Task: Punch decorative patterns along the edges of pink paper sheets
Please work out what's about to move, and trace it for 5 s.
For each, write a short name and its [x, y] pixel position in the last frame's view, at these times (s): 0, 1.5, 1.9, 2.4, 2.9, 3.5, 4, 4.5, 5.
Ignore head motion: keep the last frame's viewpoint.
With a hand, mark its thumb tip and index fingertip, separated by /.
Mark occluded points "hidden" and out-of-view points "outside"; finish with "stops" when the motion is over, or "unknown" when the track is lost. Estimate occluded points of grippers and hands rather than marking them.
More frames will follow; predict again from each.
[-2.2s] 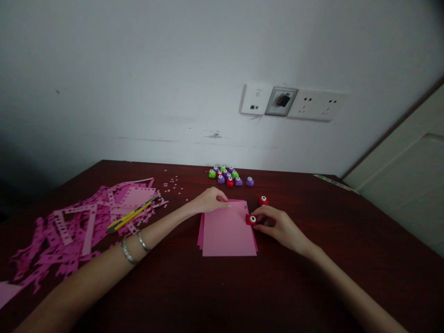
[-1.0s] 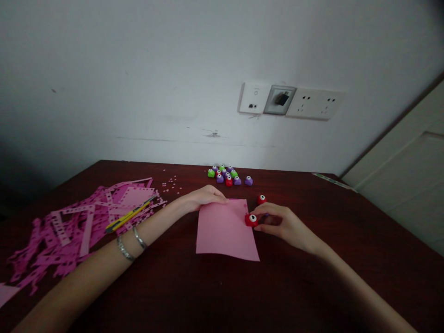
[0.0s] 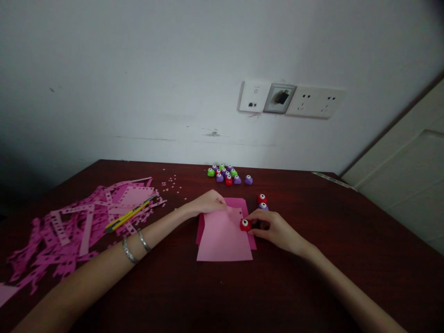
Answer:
left hand: [229, 208]/[227, 213] [244, 245]/[238, 209] [234, 202]/[229, 209] [246, 213]/[234, 223] [252, 224]/[240, 229] [246, 226]/[241, 228] [247, 227]/[239, 228] [243, 226]/[238, 227] unknown
right hand: [250, 230]/[245, 224] [252, 234]/[246, 220] [252, 217]/[257, 225] [245, 221]/[262, 233] [246, 225]/[255, 238] [249, 227]/[254, 233] [247, 231]/[252, 230] stops

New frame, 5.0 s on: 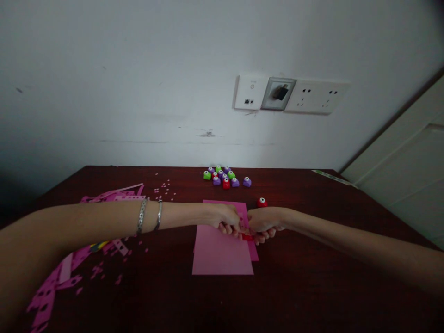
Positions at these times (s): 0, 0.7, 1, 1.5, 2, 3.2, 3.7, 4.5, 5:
red craft punch: [248, 236] [248, 236] [246, 235] [245, 231] [245, 229] [260, 232] [261, 230] [254, 223] [256, 221]
right hand: [249, 241]/[256, 241] [246, 234]/[261, 249] [244, 231]/[260, 241] [252, 241]/[252, 232] [247, 236]/[246, 229] [268, 239]/[258, 236] [268, 235]/[259, 233] [258, 228]/[252, 226] [261, 226]/[253, 223]

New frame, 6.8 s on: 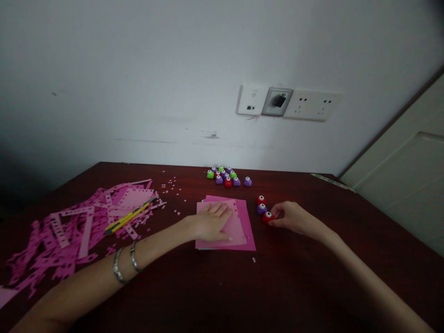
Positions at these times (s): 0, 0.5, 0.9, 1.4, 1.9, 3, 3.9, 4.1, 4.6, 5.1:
purple craft punch: [219, 179] [219, 179] [219, 179] [219, 179] [219, 179] [222, 179] [244, 210] [245, 216] [254, 221] [255, 226]
left hand: [232, 241]/[232, 210] [234, 243]/[242, 211] [231, 222]/[234, 196] [222, 212]/[222, 191] [221, 209]/[222, 192] [224, 182]/[221, 182] [245, 215]/[245, 211] [248, 216]/[246, 211] [222, 219]/[222, 206] [221, 219]/[222, 203]
right hand: [270, 222]/[272, 222] [270, 222]/[272, 221] [271, 220]/[274, 219] [250, 259]/[260, 252] [251, 250]/[260, 247] [251, 236]/[262, 241] [245, 215]/[243, 212] [247, 223]/[244, 219] [258, 227]/[253, 225] [260, 233]/[257, 230]

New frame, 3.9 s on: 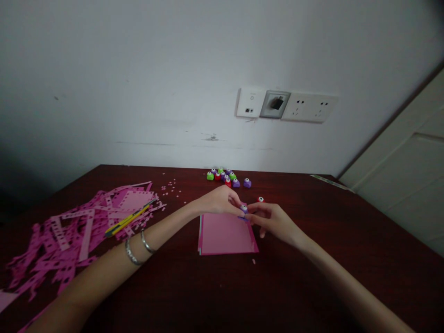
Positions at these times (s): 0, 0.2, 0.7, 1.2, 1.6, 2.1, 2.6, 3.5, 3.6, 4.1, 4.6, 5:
purple craft punch: [243, 212] [245, 217] [254, 223] [255, 227] [256, 229] [256, 222] [254, 224] [254, 224] [254, 224] [253, 224] [252, 226] [249, 228]
left hand: [245, 217]/[245, 212] [248, 217]/[246, 213] [222, 221]/[222, 208] [221, 221]/[222, 205] [218, 210]/[224, 202] [218, 202]/[220, 203] [219, 203]/[220, 204] [219, 204]/[221, 205] [219, 204]/[221, 205] [219, 205]/[221, 205] [219, 204]/[221, 204] [224, 208]/[224, 192]
right hand: [245, 216]/[243, 214] [247, 224]/[244, 221] [258, 229]/[253, 226] [260, 234]/[257, 231] [259, 235]/[257, 232] [260, 227]/[258, 226] [258, 229]/[256, 227] [257, 228]/[255, 226] [257, 228]/[255, 226] [257, 229]/[255, 227] [256, 230]/[252, 227] [252, 232]/[249, 227]

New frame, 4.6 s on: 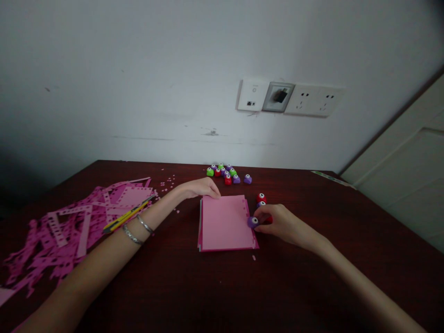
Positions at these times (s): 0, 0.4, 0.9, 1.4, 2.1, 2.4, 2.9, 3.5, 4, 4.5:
left hand: [219, 200]/[221, 200] [224, 204]/[224, 188] [239, 245]/[235, 209] [240, 239]/[237, 206] [251, 216]/[242, 228] [257, 223]/[241, 230] [256, 226]/[243, 228] [255, 223]/[241, 228] [242, 247]/[240, 212] [240, 246]/[236, 212]
right hand: [257, 227]/[253, 223] [253, 228]/[249, 224] [253, 228]/[248, 223] [253, 226]/[251, 221] [248, 219]/[259, 238] [246, 221]/[257, 236] [245, 223]/[259, 233] [243, 220]/[258, 235] [252, 231]/[256, 226] [263, 230]/[262, 226]

